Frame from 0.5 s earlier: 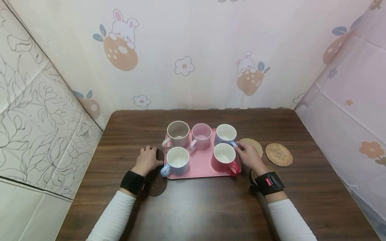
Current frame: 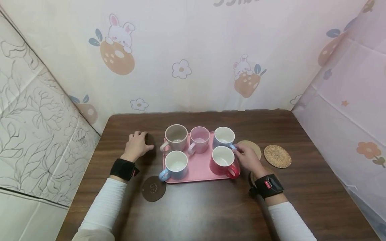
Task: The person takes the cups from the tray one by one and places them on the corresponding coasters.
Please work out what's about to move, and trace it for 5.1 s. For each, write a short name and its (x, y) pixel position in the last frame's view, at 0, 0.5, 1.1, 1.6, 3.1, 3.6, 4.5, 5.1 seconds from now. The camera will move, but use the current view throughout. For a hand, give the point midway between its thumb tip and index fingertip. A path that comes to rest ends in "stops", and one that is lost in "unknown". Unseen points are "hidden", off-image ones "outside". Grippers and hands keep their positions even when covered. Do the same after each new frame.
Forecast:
dark brown round coaster: (145, 142) (149, 132) stops
left hand: (155, 139) (156, 130) (159, 129) (160, 129) (157, 139) (157, 154) (163, 183) (163, 186)

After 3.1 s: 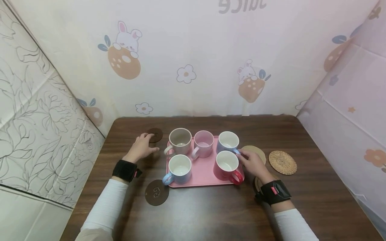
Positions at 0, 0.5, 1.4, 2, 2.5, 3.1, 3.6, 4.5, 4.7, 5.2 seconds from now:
dark brown round coaster: (157, 192) (157, 192) (157, 192) (156, 190) (156, 189) (145, 175) (142, 148) (158, 126) (163, 123) (170, 126)
left hand: (161, 142) (161, 157) (166, 186) (166, 190) (166, 192) (153, 173) (151, 148) (167, 127) (172, 124) (181, 128)

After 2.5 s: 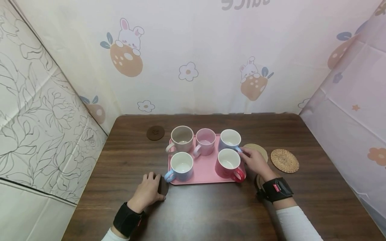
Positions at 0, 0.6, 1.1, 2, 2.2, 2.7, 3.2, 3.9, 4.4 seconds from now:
dark brown round coaster: (158, 187) (147, 172) (144, 146) (160, 124) (165, 121) (172, 124) (176, 125) stops
left hand: (168, 189) (155, 170) (153, 145) (169, 125) (174, 122) (183, 126) (185, 126) (185, 128) (179, 123)

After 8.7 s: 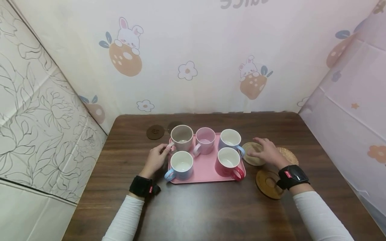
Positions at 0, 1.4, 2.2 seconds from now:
plain tan round coaster: (253, 153) (252, 153) (250, 136)
right hand: (257, 146) (253, 151) (254, 135)

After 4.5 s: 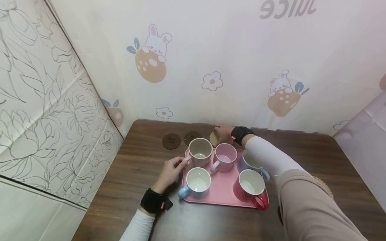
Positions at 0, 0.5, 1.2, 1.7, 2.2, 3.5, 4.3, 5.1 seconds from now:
right hand: (220, 139) (221, 133) (238, 125) (258, 132) (277, 143) (314, 177) stops

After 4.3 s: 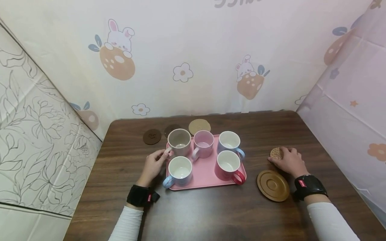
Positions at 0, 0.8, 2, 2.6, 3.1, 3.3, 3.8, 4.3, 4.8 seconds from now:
woven rattan coaster: (281, 157) (280, 157) (257, 128) (238, 121) (230, 125) (227, 127) (225, 126) (226, 126) (228, 127)
right hand: (282, 153) (282, 153) (259, 126) (241, 120) (232, 124) (230, 125) (227, 124) (230, 123) (239, 121)

